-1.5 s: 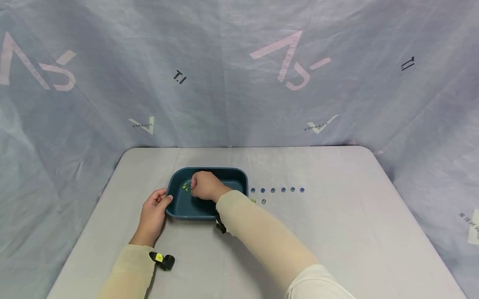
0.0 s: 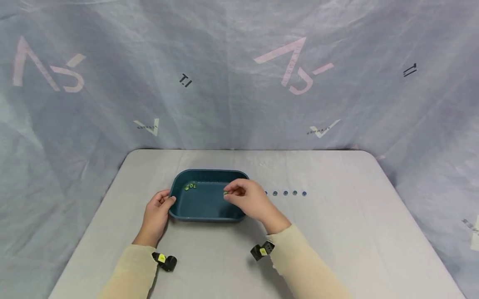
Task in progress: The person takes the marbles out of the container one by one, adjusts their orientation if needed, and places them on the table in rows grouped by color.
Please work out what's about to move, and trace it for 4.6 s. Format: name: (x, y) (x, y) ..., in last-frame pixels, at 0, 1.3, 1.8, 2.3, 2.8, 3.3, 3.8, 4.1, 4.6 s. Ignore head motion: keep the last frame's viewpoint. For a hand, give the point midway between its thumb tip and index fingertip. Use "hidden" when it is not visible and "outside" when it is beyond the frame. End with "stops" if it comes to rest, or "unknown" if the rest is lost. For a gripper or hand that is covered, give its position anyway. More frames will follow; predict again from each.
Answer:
clear green glass marble: (225, 194) (280, 202) (278, 202) stops
right hand: (225, 194) (280, 204) (279, 204) stops

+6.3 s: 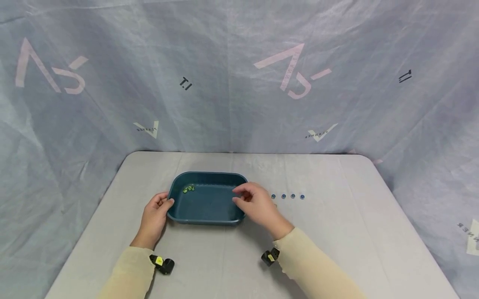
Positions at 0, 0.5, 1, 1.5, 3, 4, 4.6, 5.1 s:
right hand: (234, 196) (214, 191) (205, 182) (197, 182) (192, 188) (193, 192) (193, 189) (196, 185)

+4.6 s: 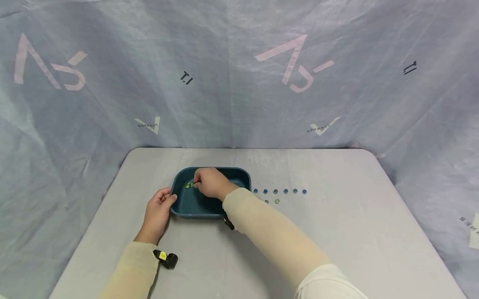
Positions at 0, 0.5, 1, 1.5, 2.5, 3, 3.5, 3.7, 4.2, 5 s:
yellow-green glass marble: (195, 184) (198, 179) (209, 180) (234, 184) (286, 188) (295, 195) (290, 199) stops
right hand: (195, 185) (198, 181) (210, 181) (234, 184) (286, 189) (295, 197) (292, 201) stops

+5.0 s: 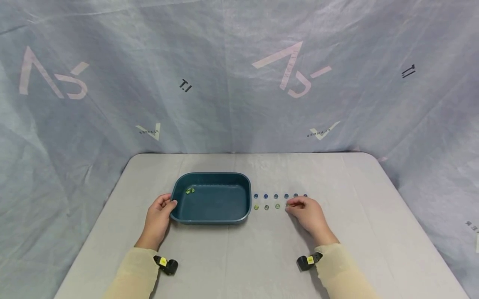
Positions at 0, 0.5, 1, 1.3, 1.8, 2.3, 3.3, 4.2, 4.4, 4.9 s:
right hand: (289, 207) (288, 208) (288, 207) (289, 207) (290, 206) (293, 202) (246, 201) (211, 191) (205, 188) (193, 185)

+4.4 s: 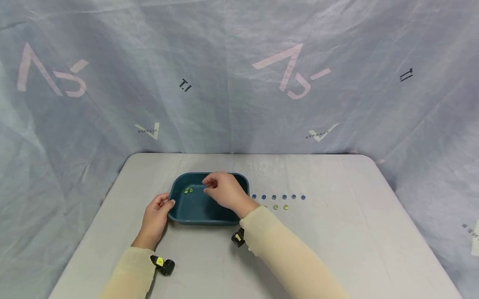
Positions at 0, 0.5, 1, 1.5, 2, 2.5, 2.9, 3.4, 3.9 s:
right hand: (203, 188) (192, 185) (190, 185) (189, 187) (191, 190) (191, 190) (190, 193) stops

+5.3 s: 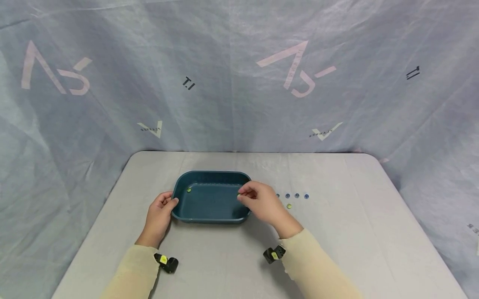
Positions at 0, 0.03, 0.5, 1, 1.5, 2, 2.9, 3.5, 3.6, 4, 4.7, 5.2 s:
green glass marble: (239, 195) (240, 195) (264, 195) (293, 197) (302, 199) (298, 204) stops
right hand: (239, 196) (241, 196) (266, 196) (293, 198) (302, 200) stops

